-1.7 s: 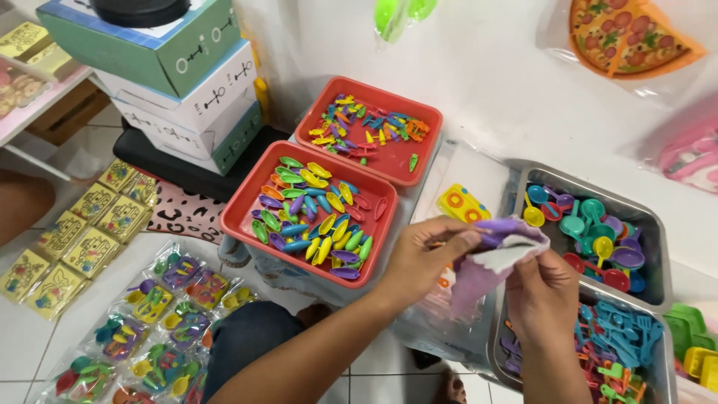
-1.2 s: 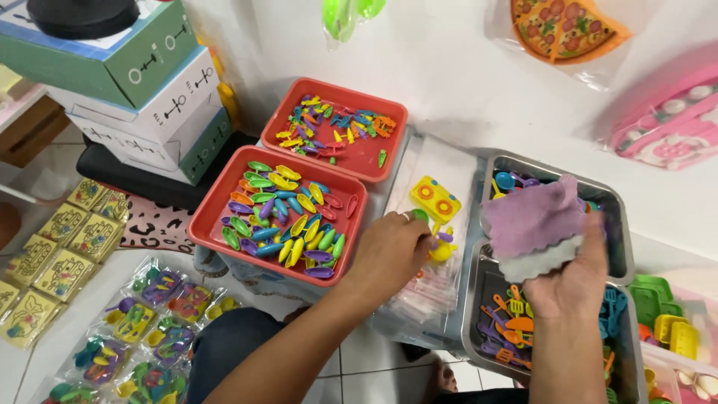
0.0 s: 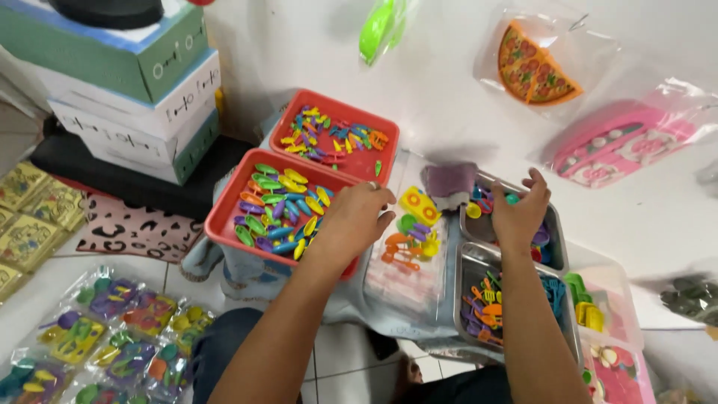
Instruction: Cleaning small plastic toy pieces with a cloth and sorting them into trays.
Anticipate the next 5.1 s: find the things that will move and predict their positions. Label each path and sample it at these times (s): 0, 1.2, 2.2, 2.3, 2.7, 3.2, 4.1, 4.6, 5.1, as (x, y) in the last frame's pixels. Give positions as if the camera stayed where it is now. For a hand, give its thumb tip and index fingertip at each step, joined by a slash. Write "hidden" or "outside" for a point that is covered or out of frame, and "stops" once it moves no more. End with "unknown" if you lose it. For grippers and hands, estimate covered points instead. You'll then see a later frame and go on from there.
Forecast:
clear plastic bag: (404, 281) (400, 277) (408, 269) (410, 265) (427, 233) (393, 272) (449, 231) (440, 234) (400, 236)
orange toy utensils: (398, 250) (405, 236) (427, 216) (433, 223) stops
left hand: (388, 215)/(391, 202) (383, 234)/(399, 217) (415, 247)/(415, 247) (424, 248)/(427, 245) (422, 233)/(424, 226) (413, 232)/(417, 228) (437, 230)/(446, 216) (430, 227)/(436, 223) (395, 200)/(400, 198)
right hand: (495, 187)/(531, 172) (415, 269)/(410, 261) (416, 244)/(415, 236) (420, 242)/(419, 237) (427, 241)/(425, 235) (426, 256)/(422, 235) (448, 248)/(443, 244) (465, 241)/(496, 209) (438, 208)/(437, 192)

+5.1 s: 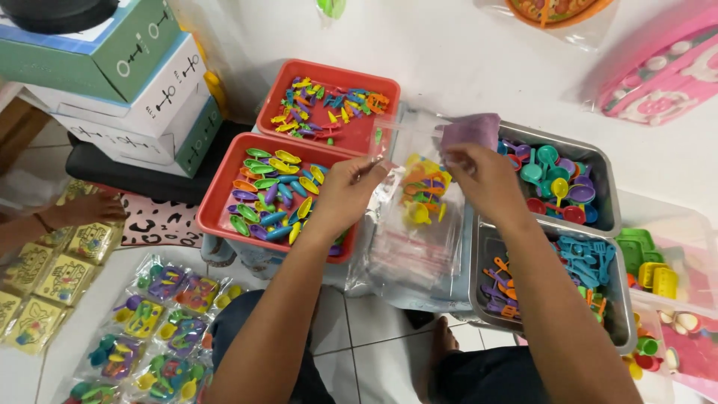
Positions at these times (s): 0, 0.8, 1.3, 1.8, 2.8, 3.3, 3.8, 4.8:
yellow toy stove: (425, 174) (426, 152) (517, 155) (517, 168) (487, 176) (482, 183) (479, 190) (459, 202)
clear plastic bag: (406, 208) (375, 214) (392, 211) (418, 231) (435, 227) (437, 235) (434, 240) (431, 248)
left hand: (387, 171)/(394, 168) (374, 168)/(380, 164) (408, 187)/(419, 183) (431, 207)/(439, 196) (439, 210)/(455, 201) (440, 222)/(458, 209) (436, 222)/(434, 233) (443, 219)/(450, 208)
right hand: (448, 170)/(446, 152) (422, 157)/(423, 136) (563, 145)/(551, 135) (530, 196)/(546, 167) (501, 196)/(517, 164) (505, 201)/(511, 171) (502, 202)/(505, 172) (481, 205)/(477, 183)

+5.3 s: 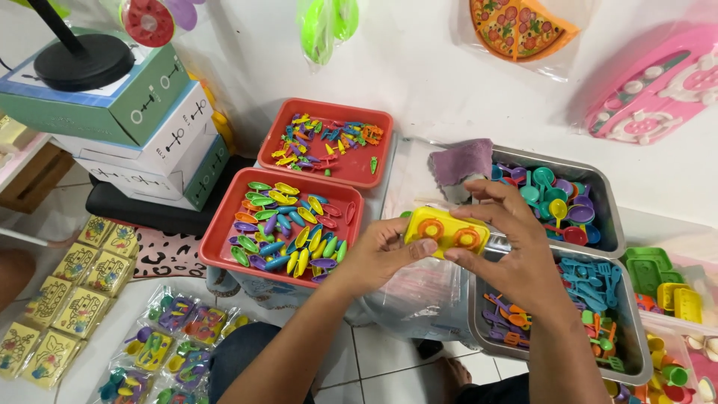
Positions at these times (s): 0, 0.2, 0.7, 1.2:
yellow toy stove: (447, 233) (445, 241) (447, 246) (442, 254)
right hand: (444, 249)/(451, 209) (446, 250)/(451, 217) (450, 245)/(441, 223) (450, 261)/(440, 235)

